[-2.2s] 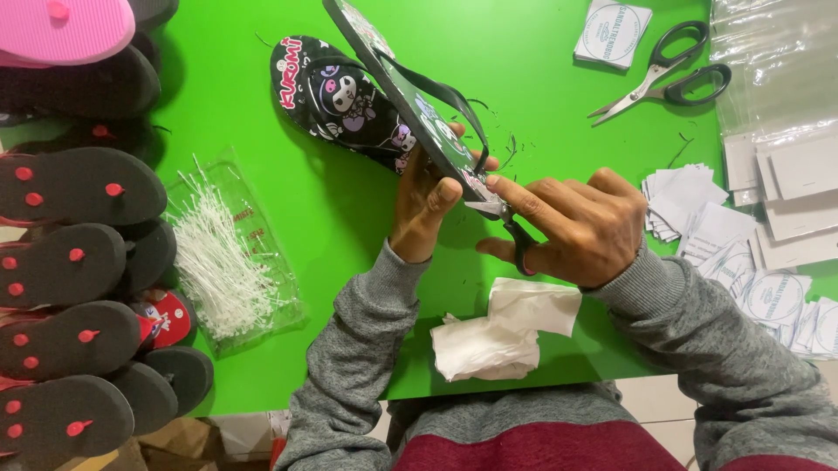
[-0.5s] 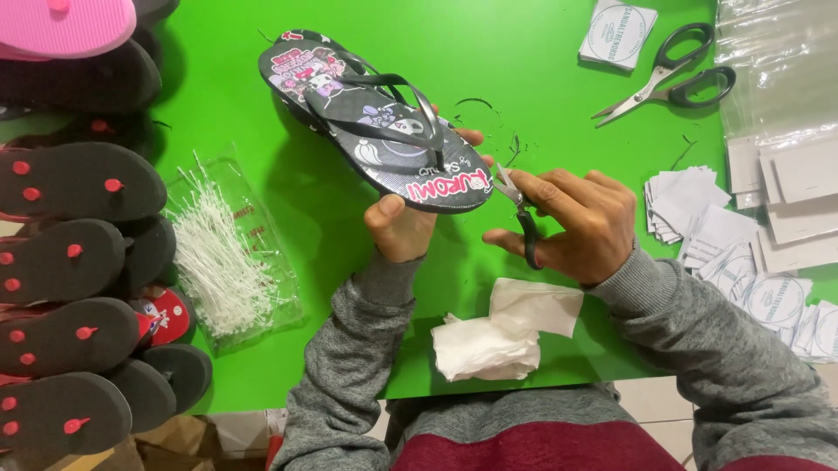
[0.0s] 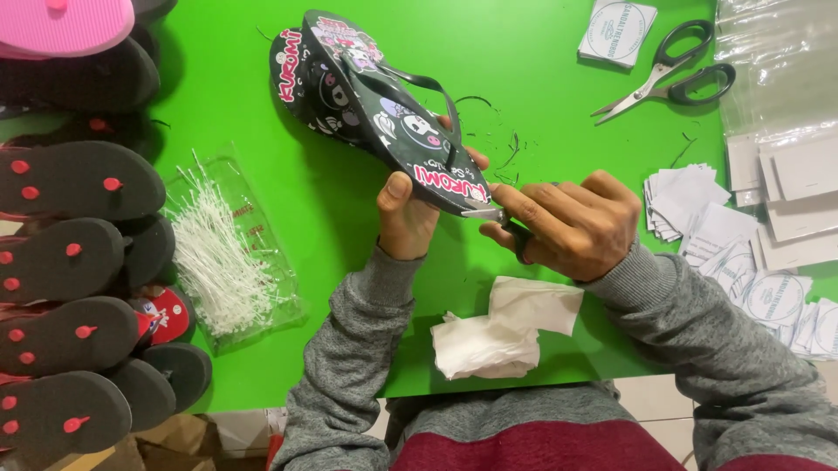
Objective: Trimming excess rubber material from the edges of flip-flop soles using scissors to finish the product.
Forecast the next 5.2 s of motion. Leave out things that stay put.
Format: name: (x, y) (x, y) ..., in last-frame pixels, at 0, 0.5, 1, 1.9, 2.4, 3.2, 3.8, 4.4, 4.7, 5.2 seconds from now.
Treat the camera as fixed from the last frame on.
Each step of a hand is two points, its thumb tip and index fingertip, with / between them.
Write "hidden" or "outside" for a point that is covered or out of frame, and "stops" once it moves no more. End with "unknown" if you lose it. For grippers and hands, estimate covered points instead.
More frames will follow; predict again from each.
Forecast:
black Kuromi flip-flop: (393, 115) (401, 107) (406, 107) (415, 104) (409, 104) (406, 105) (366, 133) (383, 161) (432, 184) (481, 170)
black scissors with red-lined handles: (507, 224) (505, 225) (504, 227) (506, 224) (506, 223) (508, 221) (534, 204) (556, 175) (586, 142) (643, 112)
left hand: (402, 184)/(422, 111) (406, 173)/(446, 124) (411, 169)/(451, 123) (422, 167)/(457, 126) (433, 170)/(451, 126) (439, 175)/(444, 119) (430, 221)/(423, 99) (462, 211)/(426, 107) (520, 229)/(464, 117) (286, 177)/(401, 114)
right hand: (496, 221)/(490, 190) (489, 223)/(493, 197) (488, 228)/(496, 198) (483, 227)/(507, 199) (483, 232)/(506, 201) (484, 223)/(502, 198) (494, 218)/(510, 179) (511, 205)/(524, 160) (536, 167)/(551, 141) (587, 123)/(603, 95)

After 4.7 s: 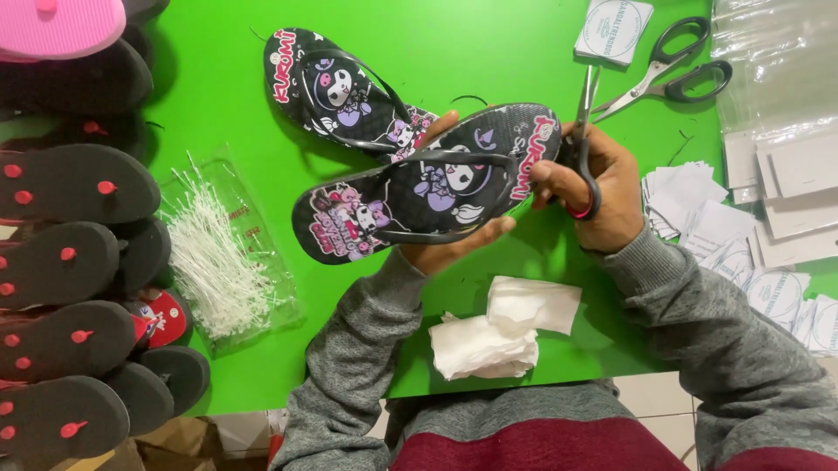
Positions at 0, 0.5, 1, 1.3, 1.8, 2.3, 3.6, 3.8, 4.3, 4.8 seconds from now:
black Kuromi flip-flop: (427, 184) (476, 170) (455, 235) (439, 246) (438, 250) (431, 254) (437, 232) (439, 233) stops
black scissors with red-lined handles: (581, 141) (638, 111) (558, 172) (548, 198) (525, 210) (522, 212) (515, 205) (514, 203) stops
left hand: (515, 230)/(458, 118) (279, 180)/(395, 114) (493, 196)/(491, 176) (476, 201)/(478, 169) (477, 206)/(485, 188) (473, 208)/(480, 198) (447, 161)/(445, 147) (451, 166)/(447, 150) (449, 160)/(446, 151) (454, 159)/(454, 153)
right hand: (532, 167)/(546, 140) (582, 122)/(598, 94) (510, 201)/(522, 143) (518, 215)/(516, 175) (509, 219)/(510, 185) (505, 223)/(507, 186) (501, 225)/(505, 187) (501, 214)/(505, 179) stops

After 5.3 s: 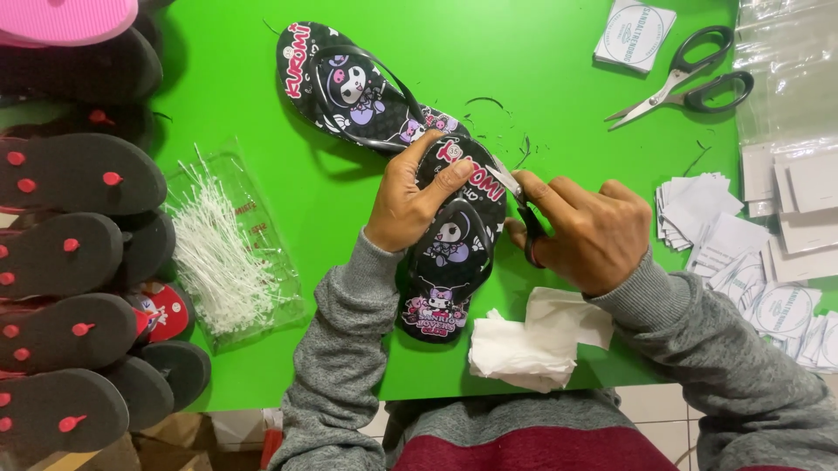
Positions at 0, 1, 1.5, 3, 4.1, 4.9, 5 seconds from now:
black Kuromi flip-flop: (452, 238) (448, 243) (445, 245) (440, 257) (441, 268) (446, 266) (452, 262)
black scissors with red-lined handles: (522, 207) (524, 206) (525, 208) (524, 212) (535, 219) (549, 215) (556, 194)
left hand: (463, 163)/(461, 153) (472, 168)/(468, 158) (467, 170)/(466, 160) (488, 196)/(487, 185) (491, 213)/(493, 206) (503, 212)/(501, 202) (513, 229)/(504, 191)
right hand: (513, 215)/(517, 176) (514, 209)/(520, 174) (512, 216)/(519, 181) (510, 226)/(519, 188) (524, 235)/(518, 191) (532, 238)/(516, 206) (528, 229)/(521, 193)

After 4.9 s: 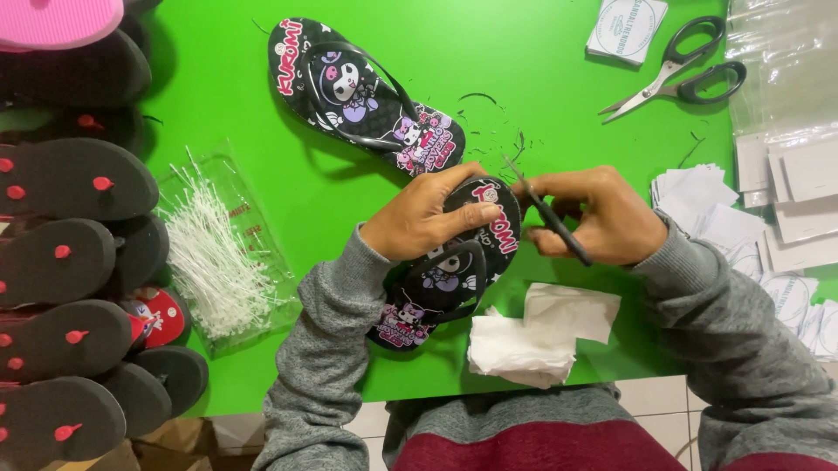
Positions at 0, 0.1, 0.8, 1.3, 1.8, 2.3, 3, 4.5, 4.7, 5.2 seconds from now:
black Kuromi flip-flop: (443, 264) (449, 261) (472, 134) (393, 130) (376, 131) (374, 125) (377, 125) (406, 119) (412, 119) (421, 121)
black scissors with red-lined handles: (545, 212) (551, 190) (644, 119) (557, 179) (535, 188) (533, 190) stops
left hand: (498, 209)/(496, 199) (508, 226)/(499, 188) (373, 206)/(344, 161) (462, 188)/(449, 155) (439, 182)/(445, 175) (440, 187)/(400, 149) (447, 200)/(434, 175) (455, 197)/(433, 145) (461, 201)/(439, 146) (452, 194)/(452, 172)
right hand: (528, 235)/(512, 203) (524, 225)/(516, 190) (598, 143)/(600, 130) (514, 205)/(531, 161) (522, 203)/(525, 161) (527, 201)/(521, 155) (520, 212)/(520, 163) stops

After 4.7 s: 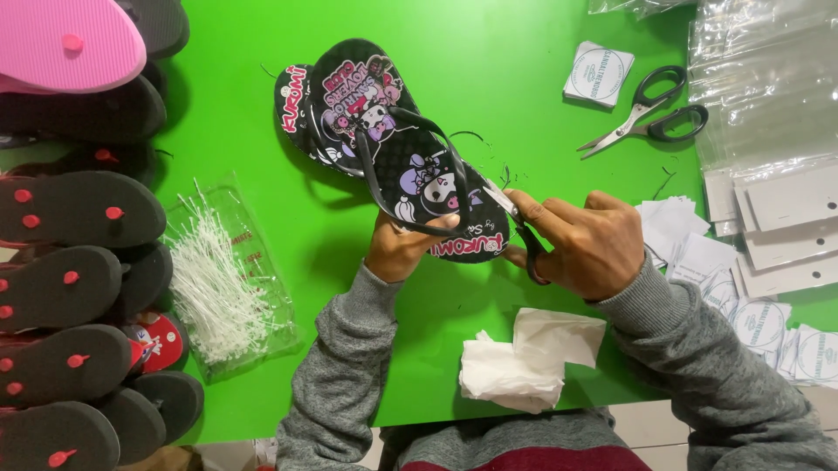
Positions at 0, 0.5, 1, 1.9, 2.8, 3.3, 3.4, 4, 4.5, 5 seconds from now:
black Kuromi flip-flop: (407, 153) (416, 156) (415, 156) (425, 160) (425, 165) stops
left hand: (454, 229)/(433, 178) (445, 223)/(445, 202) (457, 223)/(438, 192) (465, 239)/(451, 194) (465, 241)/(457, 198) (471, 242)/(471, 198) (471, 243)/(468, 199) (464, 245)/(461, 196) (470, 245)/(468, 196) (453, 244)/(446, 195)

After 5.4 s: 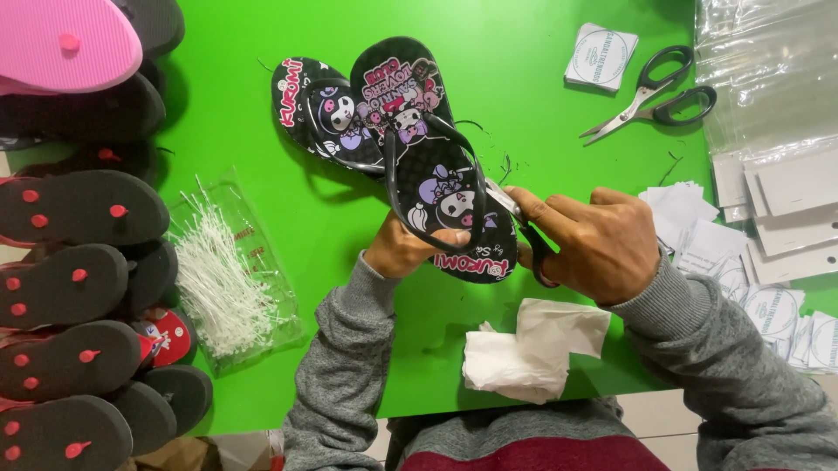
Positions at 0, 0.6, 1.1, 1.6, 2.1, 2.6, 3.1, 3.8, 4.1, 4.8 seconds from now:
black Kuromi flip-flop: (428, 161) (432, 160) (432, 161) (431, 160) (415, 153) (404, 150) (405, 151) (410, 156) (414, 155) (417, 156)
left hand: (471, 235)/(466, 187) (474, 237)/(474, 192) (474, 236)/(475, 192) (463, 226)/(460, 191) (443, 207)/(450, 202) (441, 225)/(416, 181) (448, 221)/(427, 193) (452, 223)/(443, 198) (454, 221)/(449, 194) (455, 222)/(457, 192)

